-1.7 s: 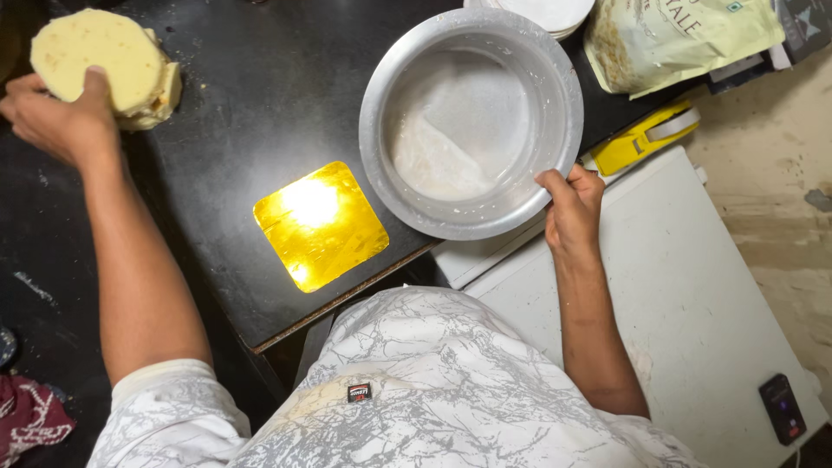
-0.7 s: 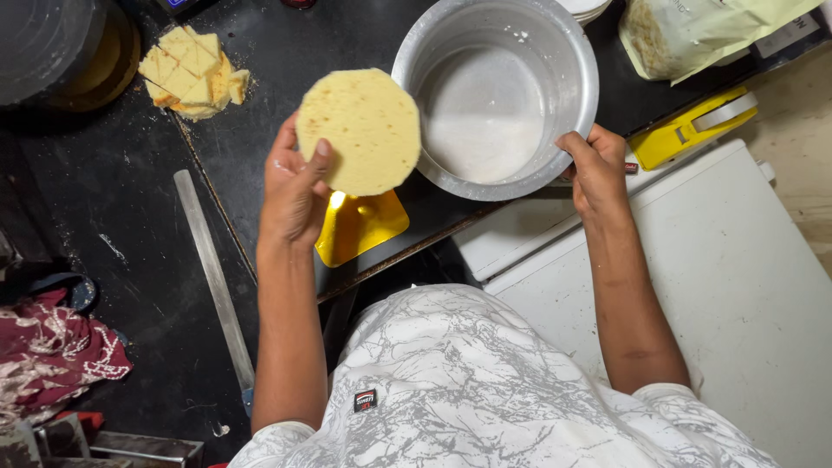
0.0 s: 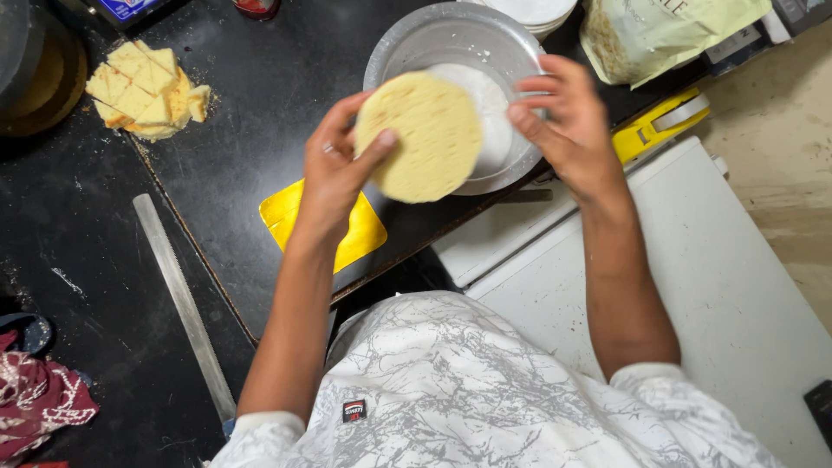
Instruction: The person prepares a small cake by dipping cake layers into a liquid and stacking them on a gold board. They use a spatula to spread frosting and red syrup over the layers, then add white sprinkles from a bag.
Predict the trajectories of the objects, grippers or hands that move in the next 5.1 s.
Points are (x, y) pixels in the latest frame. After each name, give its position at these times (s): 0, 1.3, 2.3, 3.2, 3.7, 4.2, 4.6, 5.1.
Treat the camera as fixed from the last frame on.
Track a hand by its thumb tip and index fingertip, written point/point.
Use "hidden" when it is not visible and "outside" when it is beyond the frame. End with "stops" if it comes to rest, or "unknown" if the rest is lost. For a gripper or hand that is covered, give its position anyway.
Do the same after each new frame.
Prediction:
round sponge cake layer: (419, 137) (449, 130) (469, 85) (517, 25) (441, 105) (296, 258) (312, 231) (336, 211)
left hand: (395, 135)/(383, 96) (323, 164)/(308, 151) (377, 43)/(469, 49) (508, 41)/(510, 37) (350, 84)/(435, 66) (244, 229)/(291, 229) (255, 352)/(184, 375) (238, 381)/(214, 419)
right hand: (516, 113)/(541, 62) (462, 167)/(461, 134) (478, 119)/(491, 86) (527, 27)/(502, 15) (475, 32)/outside (307, 259)/(304, 235) (309, 276)/(297, 231) (278, 264)/(271, 233)

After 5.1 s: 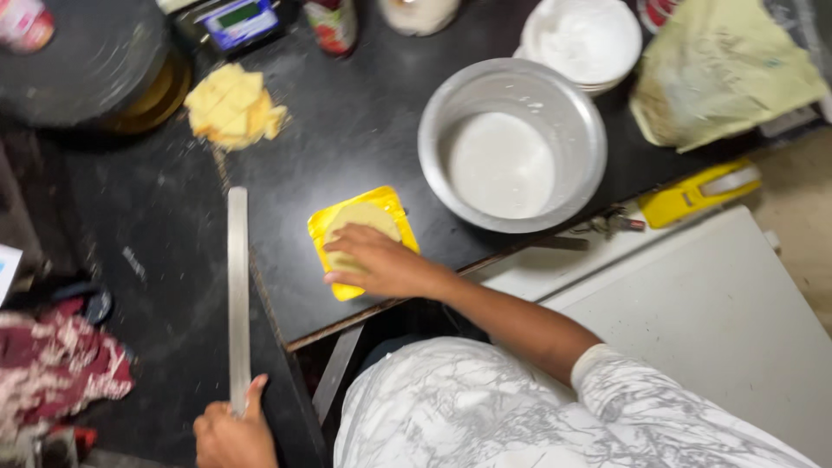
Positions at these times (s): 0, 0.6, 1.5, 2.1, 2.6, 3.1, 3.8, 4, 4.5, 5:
long blue-handled spatula knife: (239, 331) (620, 94) outside (607, 159) (484, 249) (477, 246) (472, 305) (466, 308) (501, 291) (491, 292)
white frosting bucket: (580, 42) (580, 42) outside (331, 134) (263, 221) (277, 249) (310, 247) (273, 258) (192, 302) (182, 311)
left hand: (263, 386)/(233, 420) (525, 43)/(502, 55) outside (321, 122)/(259, 147) (216, 253)/(229, 276) (239, 268)/(230, 296) (263, 272)/(257, 293) (204, 290)/(228, 308) (178, 335)/(152, 367) (167, 350)/(138, 378)
right hand: (330, 281)/(328, 251) (685, 35)/(667, 0) (818, 64)/outside (537, 166)/(490, 136) (495, 256)/(478, 244) (510, 264)/(495, 246) (443, 292)/(426, 278) (471, 296)/(455, 287) (503, 293)/(493, 275) (495, 295)/(484, 279)

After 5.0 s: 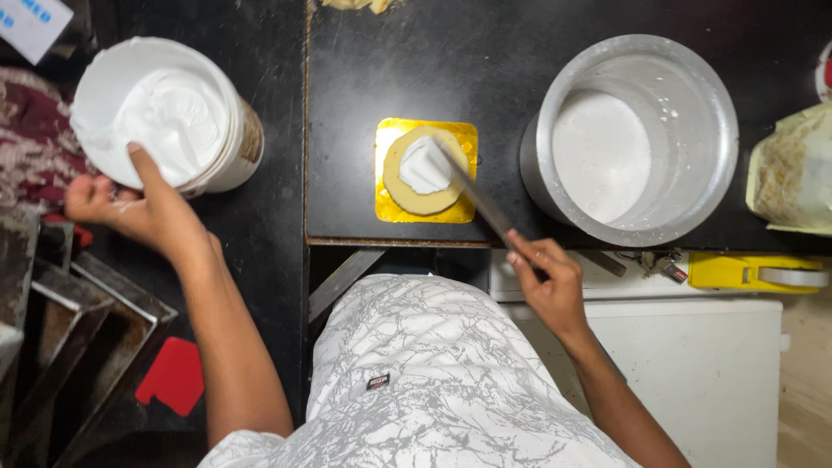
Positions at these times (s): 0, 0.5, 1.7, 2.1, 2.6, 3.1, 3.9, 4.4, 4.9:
long blue-handled spatula knife: (523, 250) (412, 179) (717, 127) (551, 111) (584, 193) (586, 203) (574, 209) (573, 210) (520, 203)
white frosting bucket: (165, 118) (205, 88) (105, 86) stops
red syrup bottle: hidden hidden outside (401, 147) (326, 224) (298, 179) (304, 169) (308, 167) (304, 182)
red bottle cap: hidden hidden outside (488, 138) (551, 160) (561, 161) (548, 166) (547, 166) (479, 154)
left hand: (132, 151)/(89, 168) (162, 129)/(135, 143) outside (376, 179)/(388, 108) (312, 270)/(306, 190) (277, 206)/(260, 145) (272, 194)/(264, 129) (283, 193)/(268, 126) (311, 218)/(291, 149)
right hand: (510, 257)/(508, 235) (413, 201)/(403, 166) (671, 140)/(668, 120) (476, 167)/(486, 123) (526, 203)/(550, 155) (547, 186)/(565, 156) (535, 190)/(555, 157) (532, 190)/(553, 158) (468, 192)/(476, 145)

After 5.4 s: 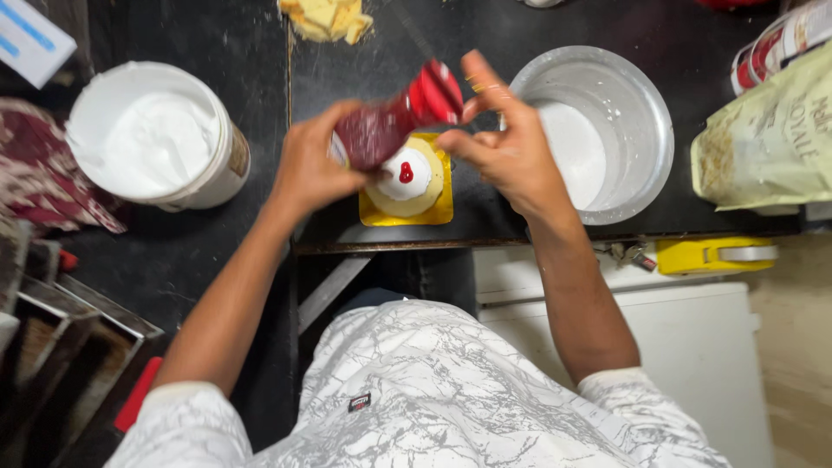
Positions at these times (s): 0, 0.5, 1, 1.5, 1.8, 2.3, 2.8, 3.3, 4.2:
long blue-handled spatula knife: (474, 117) (490, 271) (483, 250) (493, 242) (513, 237) (516, 241) (509, 228) (498, 236) (499, 250)
red syrup bottle: (372, 134) (384, 62) (387, 44) stops
red bottle cap: (435, 95) hidden hidden hidden hidden hidden outside stops
left hand: (385, 179)/(369, 110) (421, 79)/(379, 44) (326, 140)/(297, 117) (313, 170)/(292, 159) (317, 170)/(299, 163) (313, 167)/(296, 161) (302, 160)/(285, 152) stops
right hand: (441, 139)/(464, 65) (489, 282)/(490, 267) (485, 255)/(483, 238) (484, 251)/(480, 231) (500, 247)/(498, 231) (498, 250)/(496, 225) (498, 230)/(501, 211) (484, 232)/(485, 214) (486, 250)/(489, 231)

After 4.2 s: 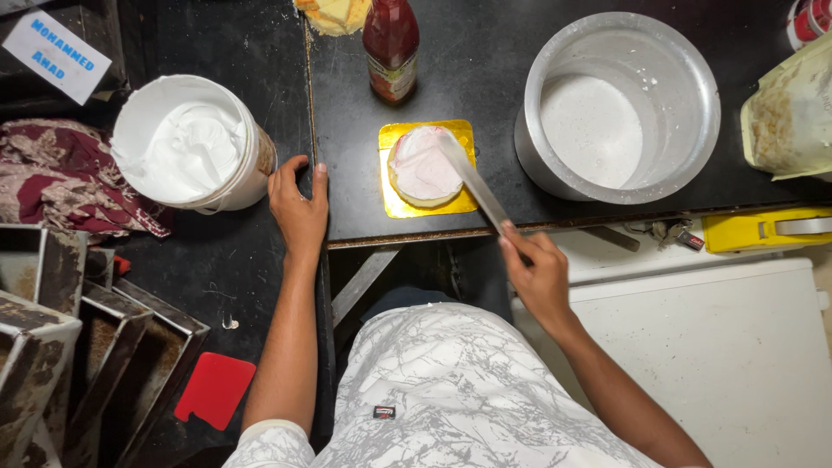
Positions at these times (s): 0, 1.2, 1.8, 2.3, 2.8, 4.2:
long blue-handled spatula knife: (517, 243) (508, 250) (435, 198) (347, 159) (547, 135) (512, 60)
pale yellow sprinkles bag: (789, 114) (789, 114) (789, 114) (789, 114) (789, 114) (811, 159)
left hand: (322, 168)/(305, 161) (325, 168)/(308, 161) (316, 170)/(292, 154) (315, 175)/(271, 149) (371, 161)/(358, 147) (551, 32)/(504, 30)
right hand: (504, 244)/(506, 224) (491, 249)/(490, 231) (413, 205)/(400, 183) (318, 185)/(292, 152) (544, 158)/(549, 114) (797, 152)/(788, 138)

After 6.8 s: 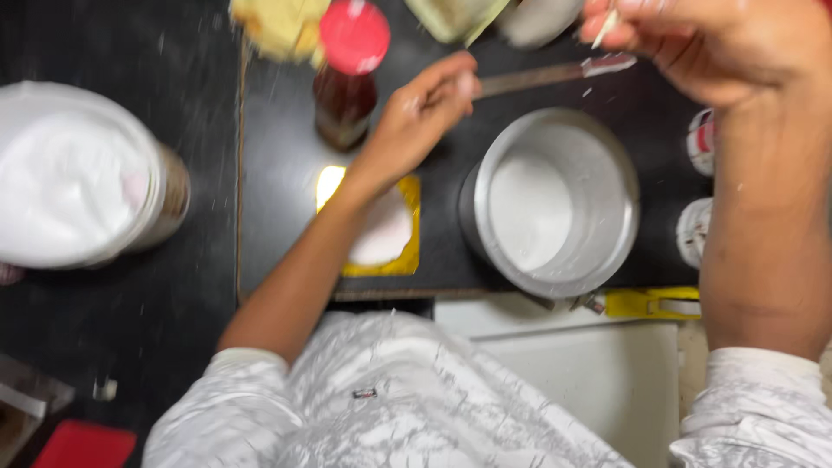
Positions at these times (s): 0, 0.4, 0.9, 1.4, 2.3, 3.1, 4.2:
long blue-handled spatula knife: (514, 82) (505, 107) stops
left hand: (451, 101)/(466, 83) (153, 239)/(168, 236) (255, 248)/(242, 241) (257, 250)/(243, 245) (253, 253)/(244, 249) (252, 254)/(241, 250) (452, 194)/(447, 166)
right hand: (607, 29)/(587, 20) (395, 221)/(385, 214) (354, 251)/(338, 247) (388, 222)/(374, 219) (350, 282)/(326, 284) (361, 285)/(331, 284) outside

